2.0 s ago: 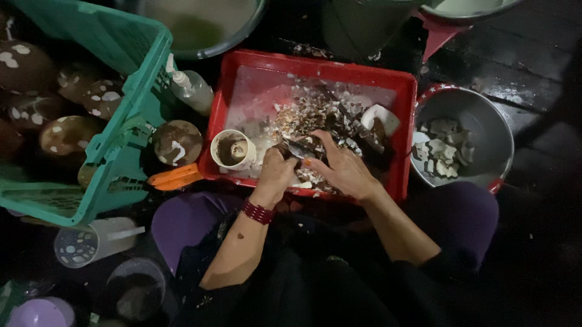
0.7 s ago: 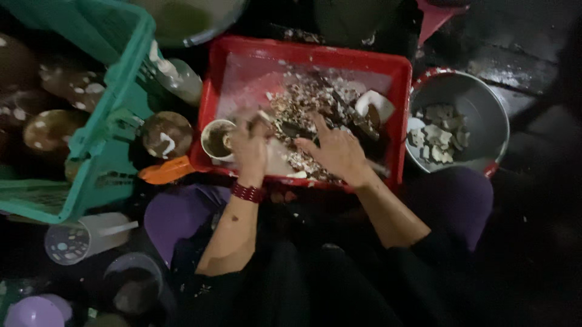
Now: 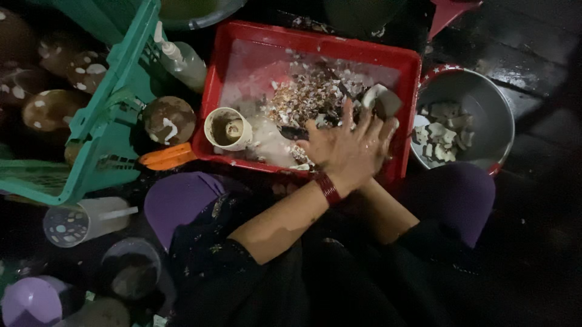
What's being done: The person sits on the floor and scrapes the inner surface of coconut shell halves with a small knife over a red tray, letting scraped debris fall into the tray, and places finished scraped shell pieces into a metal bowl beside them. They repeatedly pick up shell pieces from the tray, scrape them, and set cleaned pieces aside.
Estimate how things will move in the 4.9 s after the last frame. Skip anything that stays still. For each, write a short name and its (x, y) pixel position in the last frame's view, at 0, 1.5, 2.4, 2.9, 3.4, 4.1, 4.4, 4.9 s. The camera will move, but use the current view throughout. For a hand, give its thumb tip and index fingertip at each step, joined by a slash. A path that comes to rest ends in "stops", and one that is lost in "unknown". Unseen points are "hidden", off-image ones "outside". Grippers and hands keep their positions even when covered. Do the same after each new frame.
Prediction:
small knife: (296, 134) (302, 128) (311, 118) (298, 129) (302, 127) (304, 127) (317, 116) (297, 128)
left hand: (375, 147)/(385, 119) (289, 132)/(299, 113) (299, 133)/(304, 121) (289, 134)/(300, 115) (287, 131)/(298, 113) (293, 132)/(300, 123) (298, 131)/(303, 122) (292, 131)/(297, 115)
right hand: (303, 141)/(317, 126) (305, 142)/(314, 114) (308, 128)/(309, 118) (299, 142)/(310, 112) (303, 139)/(307, 113) (304, 142)/(309, 125) (315, 127)/(316, 117) (302, 142)/(314, 116)

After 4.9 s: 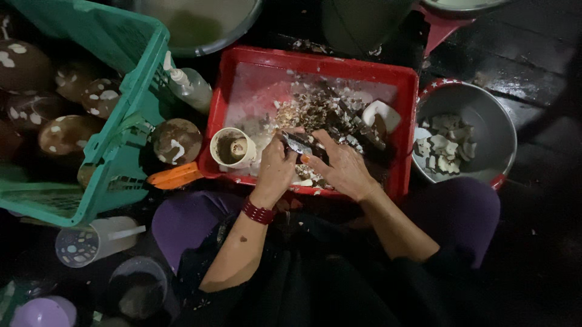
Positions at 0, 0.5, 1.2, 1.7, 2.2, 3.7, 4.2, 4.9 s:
small knife: (300, 145) (310, 139) (308, 139) (323, 130) (310, 139) (316, 136) (304, 139) (303, 145)
left hand: (295, 148)/(300, 132) (302, 152)/(306, 143) (294, 145)/(296, 140) (307, 148)/(306, 128) (293, 145)/(298, 119) (304, 150)/(309, 142) (299, 150)/(302, 147) (293, 145)/(298, 130)
right hand: (305, 158)/(316, 133) (309, 150)/(314, 149) (310, 149)/(316, 133) (323, 141)/(318, 143) (310, 152)/(320, 111) (309, 140)/(313, 128) (307, 150)/(313, 135) (311, 162)/(310, 124)

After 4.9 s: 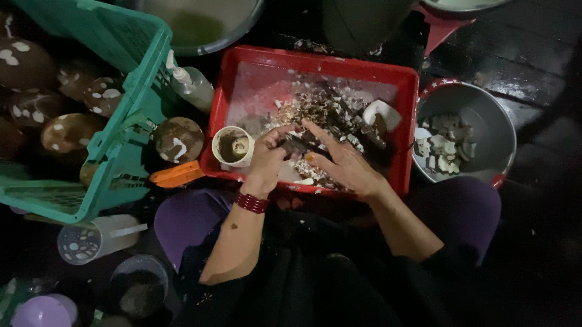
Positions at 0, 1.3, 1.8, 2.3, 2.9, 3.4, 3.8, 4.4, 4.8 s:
left hand: (294, 145)/(299, 129) (289, 151)/(300, 127) (292, 151)/(304, 134) (288, 154)/(300, 130) (299, 152)/(302, 149) (291, 143)/(298, 135) (298, 147)/(300, 148) (293, 142)/(297, 129) (296, 146)/(301, 142)
right hand: (312, 160)/(311, 123) (304, 158)/(307, 132) (303, 155)/(308, 139) (304, 159)/(307, 131) (307, 149)/(315, 141) (306, 155)/(309, 128) (307, 151)/(313, 144) (310, 155)/(310, 129) (311, 151)/(316, 144)

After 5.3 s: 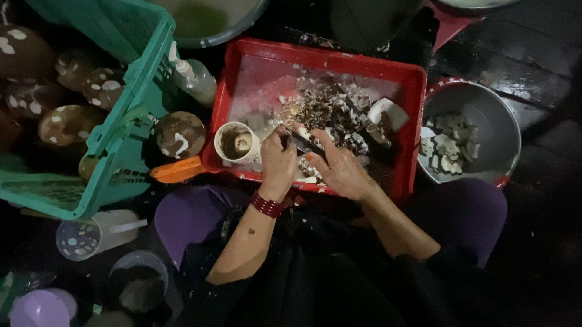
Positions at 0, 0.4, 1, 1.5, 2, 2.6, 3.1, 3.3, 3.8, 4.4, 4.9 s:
small knife: (305, 144) (312, 135) (354, 131) (397, 112) (384, 93) (336, 143) (308, 144) (312, 140) (321, 127) (322, 123) (320, 121)
small brown-skinned coconut piece: (296, 135) (300, 140) (365, 136) (433, 130) stops
dark brown coconut piece: (386, 122) (386, 122) (386, 122) (386, 122) (382, 121) (344, 155) (304, 152) (307, 150) (322, 151) stops
left hand: (293, 137)/(300, 131) (300, 143)/(300, 138) (308, 145)/(307, 135) (300, 140)/(298, 128) (299, 140)/(299, 128) (302, 137)/(304, 127) (310, 149)/(317, 150) (309, 150)/(311, 154) (316, 156)/(318, 148) (315, 158)/(320, 146) (315, 163)/(319, 142)
right hand: (308, 155)/(315, 133) (316, 144)/(317, 139) (350, 127)/(353, 115) (391, 125)/(396, 120) (374, 113)/(378, 108) (330, 153)/(337, 127) (314, 157)/(325, 114) (319, 152)/(326, 121) (322, 134)/(325, 132) (319, 129)/(325, 124) (314, 124)/(332, 108)

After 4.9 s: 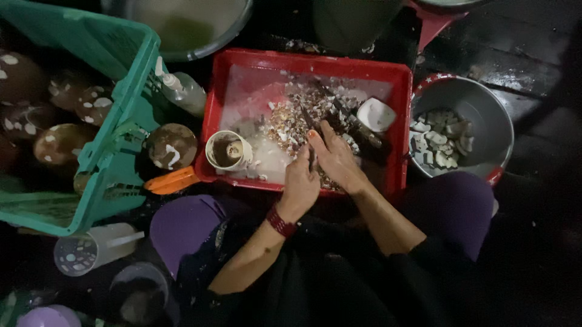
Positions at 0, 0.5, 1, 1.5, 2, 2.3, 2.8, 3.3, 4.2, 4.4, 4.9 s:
small knife: (310, 124) (298, 138) (303, 136) (305, 136) (307, 135) (300, 140) (304, 138) (303, 135) (309, 133) (312, 128) (304, 137)
dark brown coconut piece: (312, 156) (300, 154) (303, 154) (301, 152) (302, 150) (300, 154) (305, 155) (306, 158) (309, 155) (315, 156) (300, 151)
left hand: (308, 165)/(311, 145) (303, 159)/(307, 152) (307, 158)/(308, 147) (305, 154)/(306, 143) (305, 152)/(304, 135) (306, 156)/(304, 155) (314, 158)/(311, 155) (310, 156)/(306, 157) (311, 156)/(307, 157) (320, 160)/(316, 152) (304, 152)/(299, 150)
right hand: (304, 127)/(321, 110) (302, 149)/(310, 133) (309, 147)/(316, 136) (310, 147)/(317, 133) (307, 139)/(312, 120) (304, 148)/(313, 124) (305, 148)/(312, 131) (304, 142)/(312, 130) (311, 140)/(318, 143) (313, 135)/(320, 141) (310, 149)/(315, 131)

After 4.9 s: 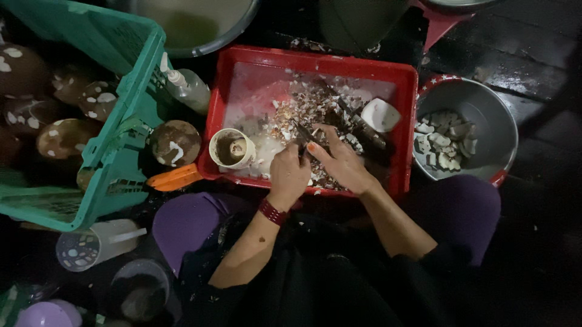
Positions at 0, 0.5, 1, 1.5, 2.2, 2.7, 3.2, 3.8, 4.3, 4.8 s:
small knife: (307, 136) (310, 131) (315, 129) (312, 132) (301, 141) (301, 139) (299, 137) (300, 147) (297, 147) (305, 139)
dark brown coconut piece: (303, 150) (310, 153) (314, 155) (295, 142) (290, 146) (292, 147) (297, 152) (287, 147) (289, 147) (299, 148)
left hand: (307, 151)/(302, 149) (314, 153)/(313, 141) (316, 154)/(314, 144) (305, 142)/(306, 139) (302, 150)/(306, 146) (300, 156)/(305, 154) (307, 159)/(308, 163) (290, 147)/(291, 148) (291, 154)/(288, 155) (300, 152)/(297, 156)
right hand: (313, 148)/(319, 130) (314, 141)/(318, 142) (317, 136)/(324, 143) (315, 142)/(307, 124) (302, 152)/(313, 111) (304, 149)/(307, 121) (304, 147)/(312, 133) (305, 158)/(308, 120) (305, 157)/(305, 136) (305, 145)/(313, 140)

